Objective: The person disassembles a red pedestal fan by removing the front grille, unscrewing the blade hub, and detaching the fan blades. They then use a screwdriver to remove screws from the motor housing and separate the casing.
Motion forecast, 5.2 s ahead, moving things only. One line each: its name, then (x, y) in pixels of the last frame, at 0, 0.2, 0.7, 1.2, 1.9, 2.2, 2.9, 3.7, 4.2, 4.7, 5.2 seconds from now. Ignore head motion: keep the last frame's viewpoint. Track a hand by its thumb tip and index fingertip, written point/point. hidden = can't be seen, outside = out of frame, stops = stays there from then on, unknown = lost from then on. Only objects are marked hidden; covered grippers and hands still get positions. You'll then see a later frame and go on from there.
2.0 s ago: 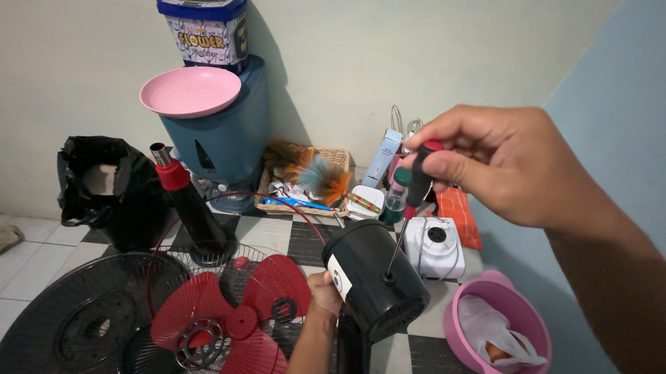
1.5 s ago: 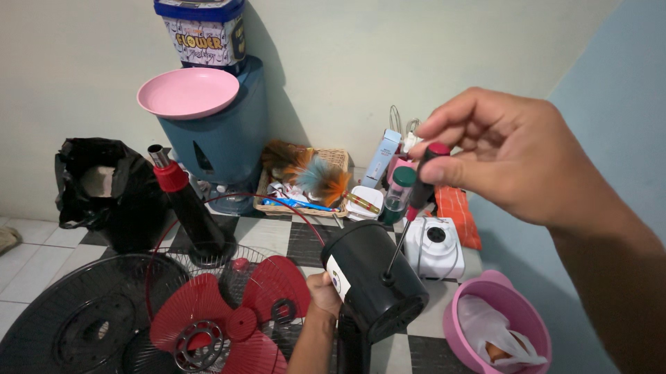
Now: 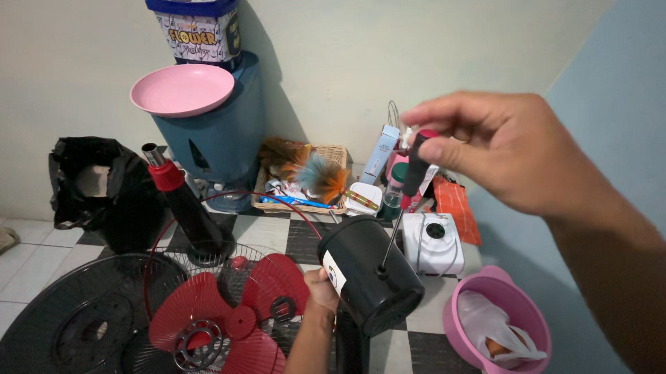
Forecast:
red and black screwdriver: (405, 204) (405, 196) (415, 194) (420, 203) (389, 201) (383, 206) (385, 208) (407, 176) (476, 175) (493, 260) (462, 345)
black fan motor housing with neck: (369, 275) (369, 274) (370, 273) (371, 274) (364, 274) (366, 277) (367, 277) (363, 272) (360, 263) (346, 252) (343, 250)
small black oscillation knob: (382, 272) (382, 270) (379, 268) (383, 269) (373, 267) (374, 266) (378, 266) (374, 259) (378, 246) (371, 233) (364, 221)
left hand: (323, 273)/(353, 241) (323, 271)/(353, 241) (322, 269)/(352, 245) (324, 272)/(354, 243) (320, 272)/(348, 251) (322, 276)/(348, 260) (323, 278)/(352, 260) (320, 275)/(348, 256) (321, 268)/(343, 253) (322, 263)/(332, 253) (323, 260)/(331, 250)
right hand: (426, 147)/(409, 123) (432, 141)/(409, 122) (424, 147)/(397, 124) (418, 158)/(407, 139) (373, 161)/(381, 133) (373, 162)/(367, 141) (370, 169)/(375, 142) (414, 122)/(407, 87) (505, 122)/(507, 99) (516, 258)/(513, 255) (482, 354)/(481, 347)

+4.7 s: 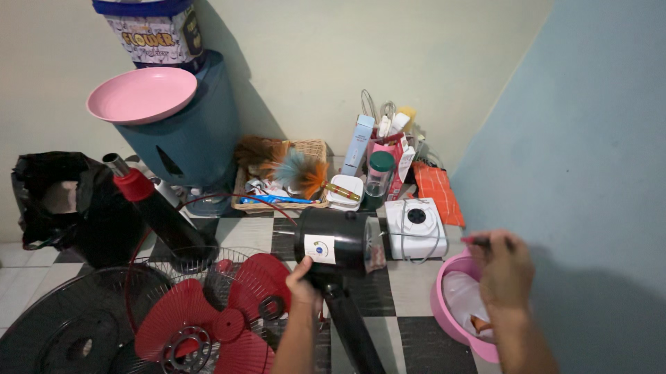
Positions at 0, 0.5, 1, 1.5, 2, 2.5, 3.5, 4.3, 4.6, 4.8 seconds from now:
red and black screwdriver: (470, 240) (450, 325) (418, 343) (415, 340) (397, 320) (405, 321) (423, 324) stops
black fan motor housing with neck: (332, 245) (328, 244) (326, 245) (327, 245) (330, 249) (331, 251) (343, 255) (335, 254) (338, 253) (344, 251)
small black oscillation knob: (355, 225) (346, 213) (342, 214) (343, 215) (346, 218) (346, 221) (363, 221) (397, 320) hidden hidden
left hand: (308, 259)/(318, 248) (308, 255)/(317, 245) (308, 254)/(314, 245) (307, 256)/(314, 248) (311, 260)/(318, 252) (312, 263)/(319, 252) (320, 265)/(330, 254) (314, 264)/(324, 256) (317, 264)/(323, 251) (325, 259)/(323, 246)
right hand: (495, 235)/(493, 233) (472, 331)/(472, 325) (447, 352)/(440, 359) (433, 364)/(442, 363) (398, 329)/(399, 326) (385, 310)/(384, 296) (358, 213)/(363, 215) (391, 326)/(401, 319) (395, 309)/(397, 298) (351, 324)/(357, 294)

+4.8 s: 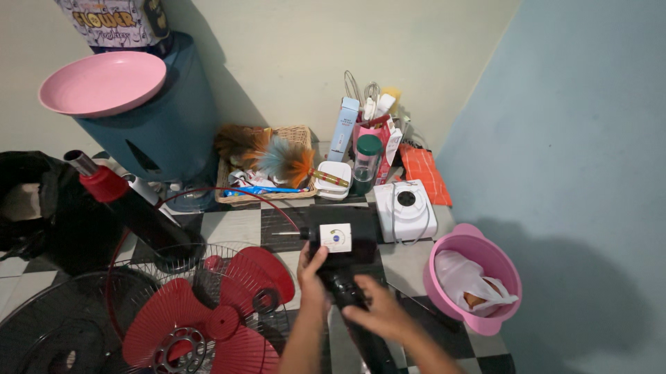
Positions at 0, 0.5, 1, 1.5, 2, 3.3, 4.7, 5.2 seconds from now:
black fan motor housing with neck: (341, 239) (349, 219) (358, 229) (344, 228) (349, 226) (331, 219) (323, 209) (338, 212)
left hand: (323, 249)/(320, 235) (331, 240)/(321, 224) (337, 230)/(346, 233) (329, 233)/(318, 223) (339, 239)/(316, 217) (311, 230)/(330, 216) (301, 227)/(324, 217) (309, 229)/(332, 218)
right hand: (352, 312)/(356, 281) (348, 299)/(349, 274) (364, 316)/(352, 301) (368, 310)/(350, 294) (366, 296)/(350, 286) (347, 295)/(344, 281) (332, 273)/(338, 247) (333, 271)/(349, 253)

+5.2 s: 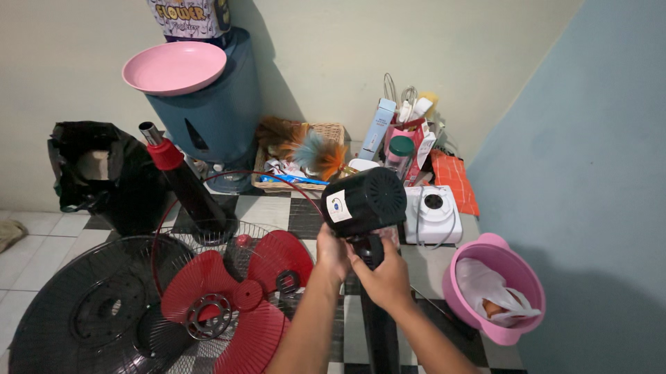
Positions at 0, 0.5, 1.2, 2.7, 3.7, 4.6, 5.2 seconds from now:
black fan motor housing with neck: (363, 205) (369, 206) (371, 214) (355, 241) (390, 224) (384, 256) (388, 248)
small black oscillation knob: hidden hidden hidden (413, 295) (461, 191) (439, 223) (420, 234)
left hand: (334, 219)/(356, 211) (327, 209)/(360, 214) (367, 217)/(345, 218) (310, 246)/(333, 230) (341, 239)/(367, 209) (334, 279)/(346, 244) (331, 272)/(360, 223)
right hand: (354, 257)/(370, 243) (369, 258)/(367, 250) (384, 259)/(368, 266) (414, 299)/(412, 291) (471, 198)/(468, 189) (446, 236)/(443, 208) (432, 248)/(433, 232)

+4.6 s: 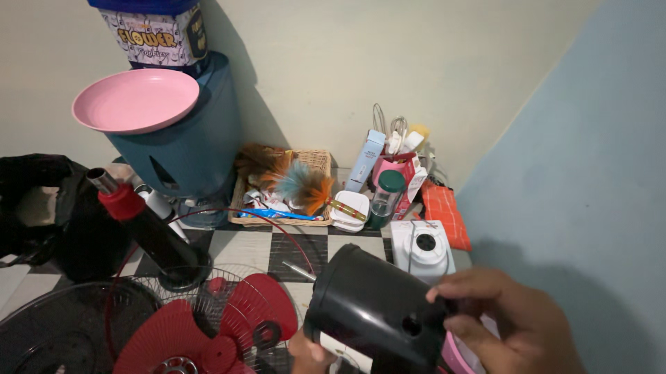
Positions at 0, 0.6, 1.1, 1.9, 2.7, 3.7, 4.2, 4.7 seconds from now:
black fan motor housing with neck: (377, 314) (384, 318) (389, 315) (400, 322) (398, 328) (388, 364) stops
small black oscillation knob: (445, 308) (425, 328) (436, 317) (446, 340) (444, 357) hidden hidden hidden
left hand: (321, 345)/(334, 297) (317, 356)/(350, 282) (329, 348)/(352, 267) (331, 351)/(363, 274) (331, 358)/(366, 282) outside/(363, 336) outside/(372, 307) outside/(375, 313)
right hand: (455, 324)/(451, 291) (439, 347)/(441, 330) (451, 335)/(450, 310) (461, 358)/(439, 329) outside/(437, 350) outside outside outside

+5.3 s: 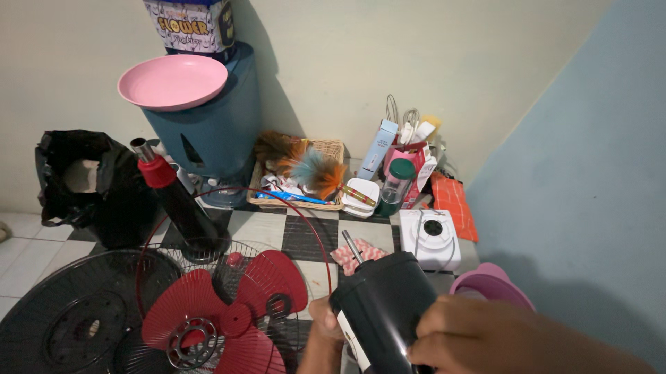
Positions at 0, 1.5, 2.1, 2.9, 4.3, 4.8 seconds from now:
black fan motor housing with neck: (387, 314) (384, 278) (391, 239) (397, 241) (388, 250) (377, 254)
small black oscillation knob: hidden (430, 279) (428, 215) (439, 212) (429, 229) (423, 241)
left hand: (330, 322)/(381, 277) (334, 301)/(366, 251) (369, 276)/(344, 208) (385, 282)/(350, 206) (365, 297)/(339, 217) (346, 300)/(336, 232)
right hand: outside/(440, 363) (427, 294)/(412, 267) (417, 224)/(425, 208) (434, 224)/(425, 204) (429, 244)/(420, 220) (419, 254)/(411, 235)

